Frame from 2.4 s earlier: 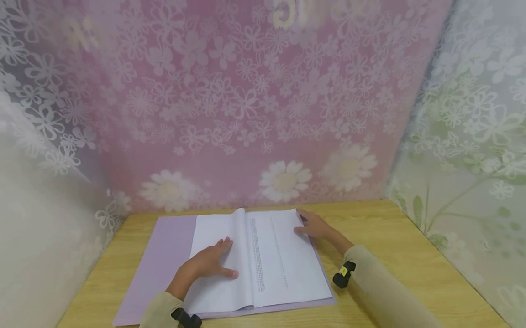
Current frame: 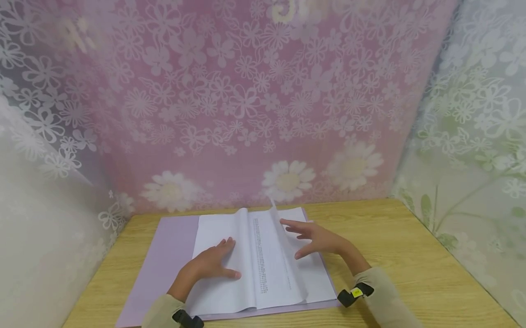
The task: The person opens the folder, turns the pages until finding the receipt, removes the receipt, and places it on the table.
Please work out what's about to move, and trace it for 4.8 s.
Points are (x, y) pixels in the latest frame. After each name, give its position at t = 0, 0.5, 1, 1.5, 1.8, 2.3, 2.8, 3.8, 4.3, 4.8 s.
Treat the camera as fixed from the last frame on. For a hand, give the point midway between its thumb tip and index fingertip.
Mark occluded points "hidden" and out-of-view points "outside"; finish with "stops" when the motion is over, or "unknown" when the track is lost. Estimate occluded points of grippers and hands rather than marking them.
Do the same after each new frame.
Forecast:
white printed page: (280, 255) (275, 253) (263, 258) (259, 257) (256, 257) (246, 257) (236, 259) (223, 261) (221, 262) (215, 266)
white printed page: (307, 261) (307, 261) (307, 261) (307, 261) (307, 261) (307, 261) (307, 261) (307, 261) (307, 261) (289, 264)
right hand: (293, 236) (283, 246) (278, 258) (275, 259) (273, 259) (271, 258) (267, 255) (274, 245) (300, 220) (306, 219)

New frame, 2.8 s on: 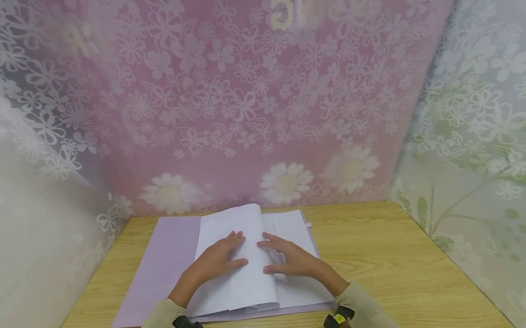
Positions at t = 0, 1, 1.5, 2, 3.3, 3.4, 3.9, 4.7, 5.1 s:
white printed page: (236, 258) (224, 260) (221, 260) (216, 264) stops
white printed page: (293, 259) (293, 259) (293, 259) (288, 261) (287, 259) (286, 259) (279, 258) (261, 256) (250, 255)
left hand: (252, 249) (249, 250) (244, 252) (240, 256) (240, 257) (240, 257) (240, 257) (239, 252) (238, 237)
right hand: (266, 256) (273, 245) (298, 221) (304, 220) (308, 216) (309, 219) (299, 238) (278, 253) (272, 259)

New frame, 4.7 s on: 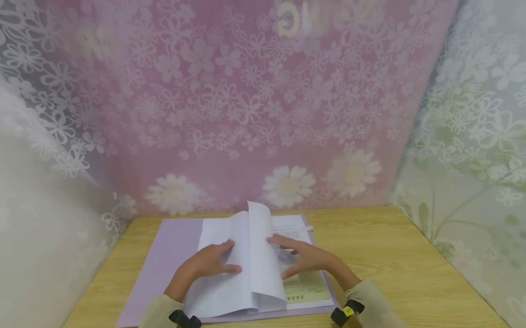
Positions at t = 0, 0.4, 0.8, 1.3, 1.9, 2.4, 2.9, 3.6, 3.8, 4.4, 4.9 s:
white printed page: (265, 256) (253, 256) (245, 256) (235, 258) (227, 259) (224, 262) stops
yellow paper receipt: (302, 285) (302, 285) (302, 285) (302, 285) (302, 285) (302, 285) (302, 285) (302, 285) (294, 276) (292, 275) (289, 278)
left hand: (241, 253) (241, 238) (252, 244) (253, 247) (254, 249) (250, 252) (249, 254) unknown
right hand: (280, 254) (275, 260) (269, 260) (265, 259) (262, 269) (271, 258) (299, 258) (313, 269) stops

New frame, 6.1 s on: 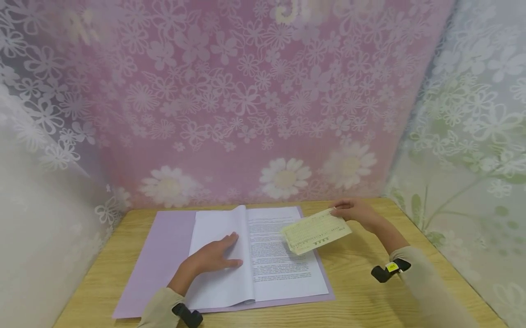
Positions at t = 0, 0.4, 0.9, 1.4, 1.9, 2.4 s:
yellow paper receipt: (316, 231) (338, 227) (346, 230) (349, 234) stops
right hand: (336, 208) (356, 205) (364, 211) (364, 217) stops

